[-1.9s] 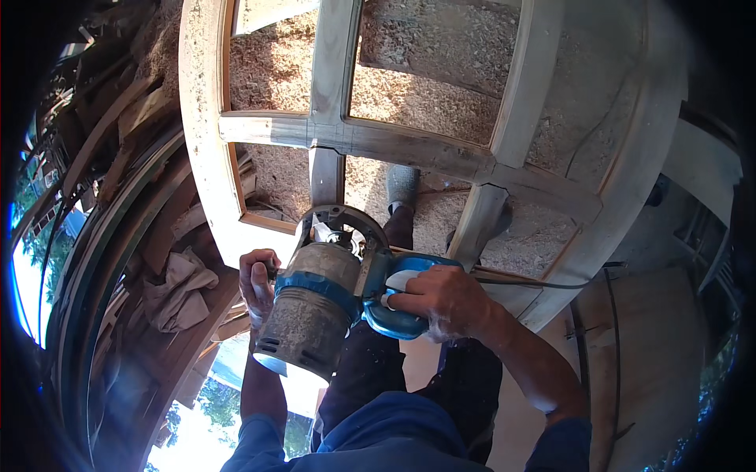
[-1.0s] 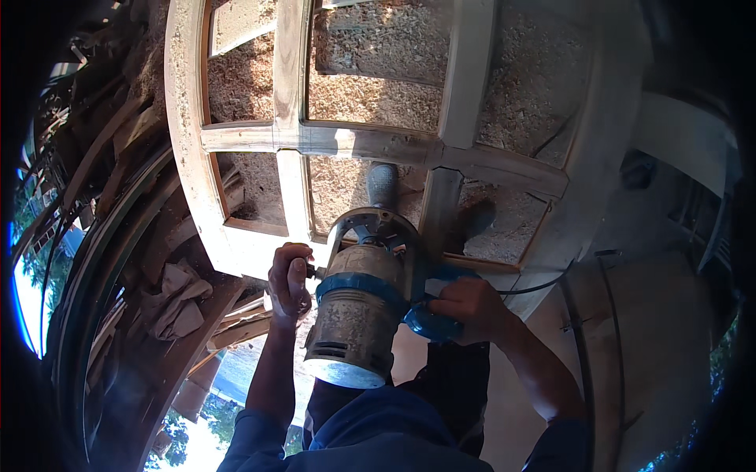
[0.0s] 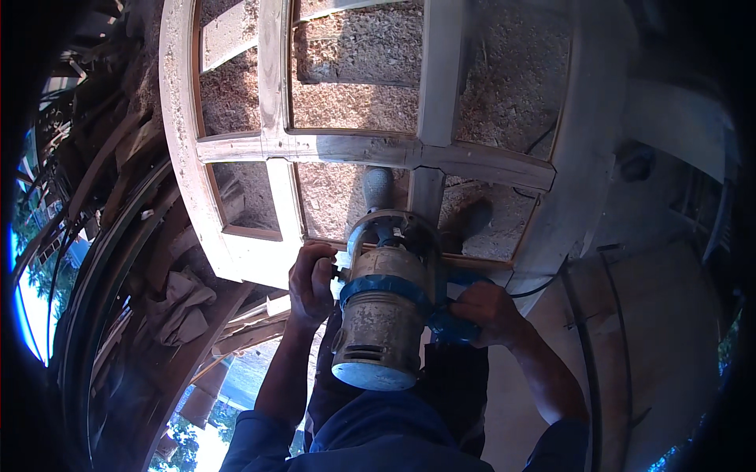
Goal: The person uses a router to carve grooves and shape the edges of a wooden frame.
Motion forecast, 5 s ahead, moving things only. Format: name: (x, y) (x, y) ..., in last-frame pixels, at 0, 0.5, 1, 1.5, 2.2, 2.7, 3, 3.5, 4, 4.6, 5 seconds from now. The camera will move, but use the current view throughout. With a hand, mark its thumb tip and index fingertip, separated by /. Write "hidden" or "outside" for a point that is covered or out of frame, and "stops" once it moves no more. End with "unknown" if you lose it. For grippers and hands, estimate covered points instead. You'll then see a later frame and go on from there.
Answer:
blue and silver electric router: (385, 301) (387, 299) (391, 303) (391, 303) (345, 297) (355, 299) (394, 304) (385, 286) (385, 257) (384, 236) (383, 217)
left hand: (323, 257)/(330, 252) (324, 252)/(334, 249) (325, 261)/(336, 257) (328, 265)/(337, 260) (281, 266)/(292, 262) (293, 261)/(304, 258) (328, 267)/(339, 263) (316, 240)/(328, 240) (315, 202)/(327, 204) (320, 165)/(329, 173) (326, 135)/(332, 148)
right hand: (458, 327)/(450, 311) (462, 326)/(454, 310) (462, 328)/(456, 314) (466, 327)/(458, 311) (430, 320)/(416, 304) (437, 324)/(423, 308) (468, 326)/(459, 311) (460, 315)/(454, 301) (457, 302)/(457, 281) (454, 293)/(453, 271) (451, 277)/(451, 259)

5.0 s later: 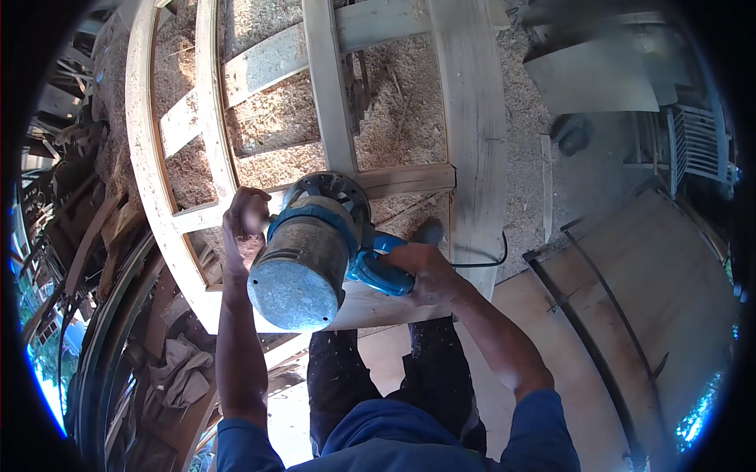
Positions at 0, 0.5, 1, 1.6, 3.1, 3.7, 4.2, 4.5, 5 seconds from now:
blue and silver electric router: (313, 245) (307, 243) (312, 239) (323, 236) (341, 280) (347, 293) (351, 305) (353, 311) (344, 286)
left hand: (258, 193)/(267, 203) (248, 194)/(259, 204) (258, 182)/(268, 193) (277, 168)/(286, 180) (299, 229)/(297, 229) (302, 240)/(303, 246) (305, 257)/(307, 262) (308, 267)/(310, 271) (298, 234)/(301, 237)
right hand: (386, 284)/(379, 267) (385, 278)/(378, 262) (384, 283)/(379, 262) (387, 287)/(389, 267) (396, 320)/(397, 309) (398, 330)/(398, 318) (404, 339)/(400, 325) (406, 344)/(401, 331) (400, 324)/(397, 310)

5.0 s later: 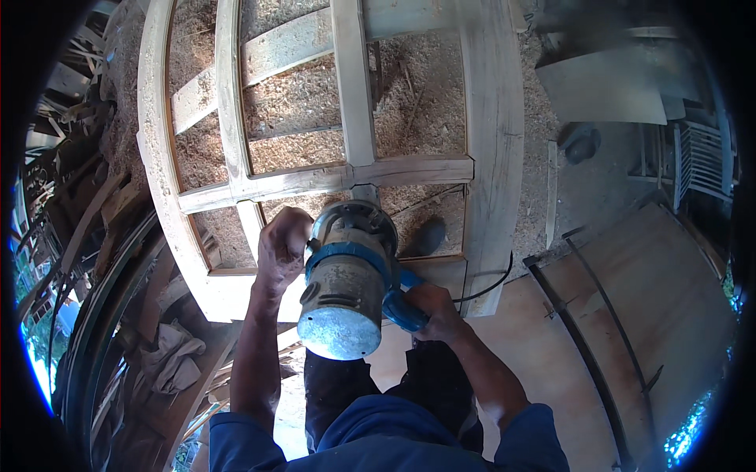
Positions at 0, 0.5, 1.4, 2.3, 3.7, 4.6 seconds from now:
blue and silver electric router: (348, 275) (344, 239) (332, 225) (271, 233) (260, 229) (288, 224)
left hand: (306, 219)/(308, 223) (293, 176)/(300, 182) (268, 180)/(279, 186) (219, 195)/(231, 199) (211, 191)/(225, 196) (232, 184)/(245, 190)
right hand: (402, 319)/(400, 303) (405, 288)/(404, 271) (412, 265)/(401, 242) (358, 270)/(340, 243) (346, 261)/(327, 233) (378, 263)/(359, 233)

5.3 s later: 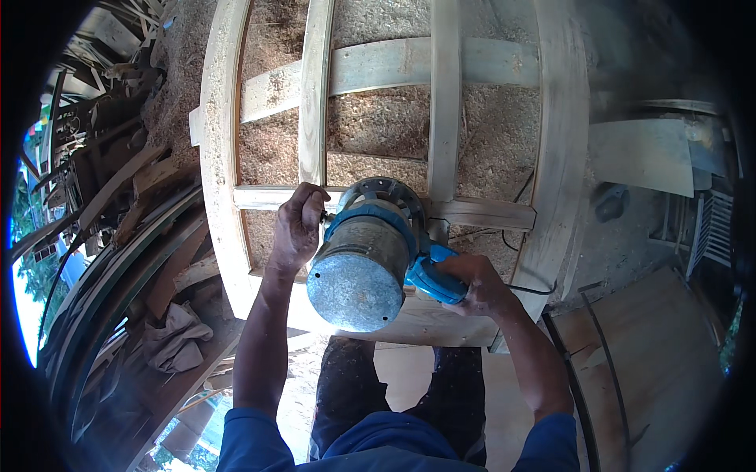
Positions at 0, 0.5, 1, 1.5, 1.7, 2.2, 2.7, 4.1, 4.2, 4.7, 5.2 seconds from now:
blue and silver electric router: (369, 248) (379, 248) (395, 250) (416, 250) (421, 250) (420, 255) (382, 290) (235, 228) (234, 228) (233, 229) (226, 224)
left hand: (318, 191)/(325, 200) (330, 189)/(336, 197) (347, 188)/(350, 195) (371, 186)/(372, 194) (379, 184)/(379, 194) (379, 193)/(380, 200) (337, 236)/(341, 237) (207, 208)/(206, 202) (204, 205)/(205, 201) (194, 196)/(207, 198) (193, 193)/(205, 195)
right hand: (438, 298)/(430, 273) (445, 303)/(439, 277) (456, 306)/(451, 278) (470, 303)/(469, 282) (475, 299)/(478, 285) (468, 307)/(470, 292) (441, 335)/(441, 321) (294, 264)/(284, 245) (295, 264)/(284, 244) (294, 266)/(282, 243) (283, 265)/(273, 237)

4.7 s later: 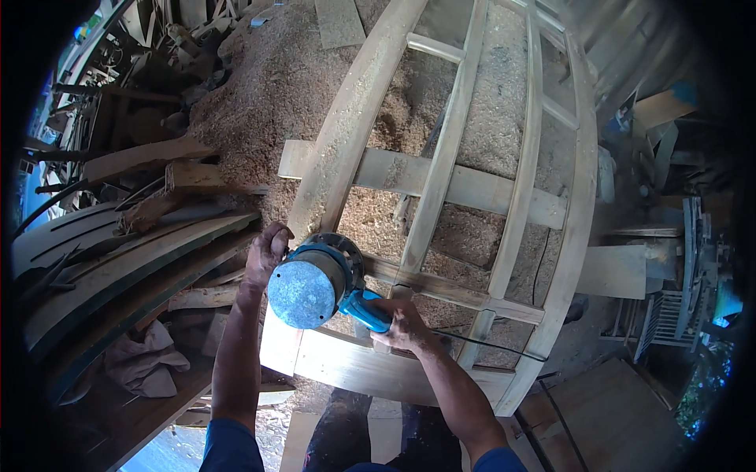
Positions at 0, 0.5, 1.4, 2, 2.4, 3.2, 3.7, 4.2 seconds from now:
blue and silver electric router: (317, 280) (310, 273) (305, 279) (340, 271) (340, 273) (323, 286) (309, 309) (302, 300)
left hand: (285, 230)/(289, 237) (280, 226)/(286, 233) (278, 227)/(283, 234) (306, 224)/(304, 227) (307, 225)/(305, 227) (297, 232)/(298, 240) (284, 253)/(287, 261) (277, 244)/(281, 253)
right hand: (370, 329)/(365, 307) (361, 326)/(357, 300) (352, 336)/(350, 312) (383, 332)/(389, 304) (380, 332)/(390, 303) (365, 341)/(365, 321) (352, 357)/(352, 340) (349, 350)/(346, 329)

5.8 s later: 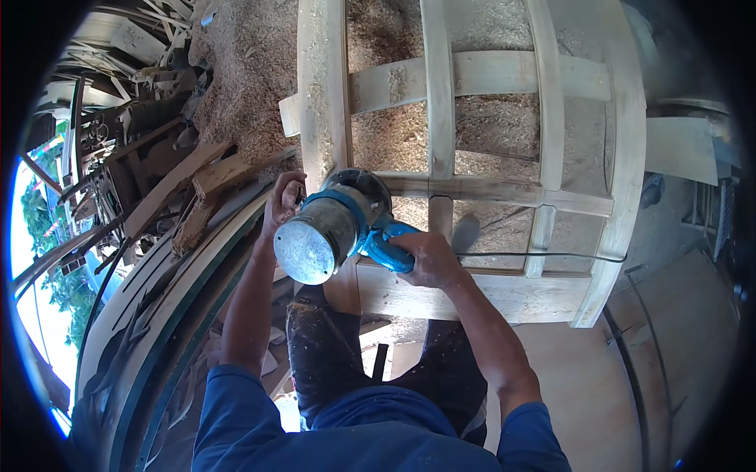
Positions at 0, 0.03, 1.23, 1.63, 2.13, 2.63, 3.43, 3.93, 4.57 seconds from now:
blue and silver electric router: (332, 224) (331, 222) (342, 256) (342, 267) (346, 282) (350, 290) (344, 280) (339, 256) (329, 218)
left hand: (297, 183)/(305, 180) (298, 180)/(305, 177) (303, 220)/(311, 224) (301, 234)/(309, 235) (307, 260)/(315, 261) (305, 264)/(315, 265) (300, 248)/(310, 253) (297, 223)/(306, 227) (290, 177)/(302, 184)
right hand: (395, 269)/(389, 247) (395, 266)/(390, 245) (409, 293)/(397, 272) (413, 295)/(399, 276) (415, 300)/(402, 289) (415, 306)/(403, 298) (410, 306)/(399, 290) (408, 284)/(398, 266) (404, 254)/(392, 230)

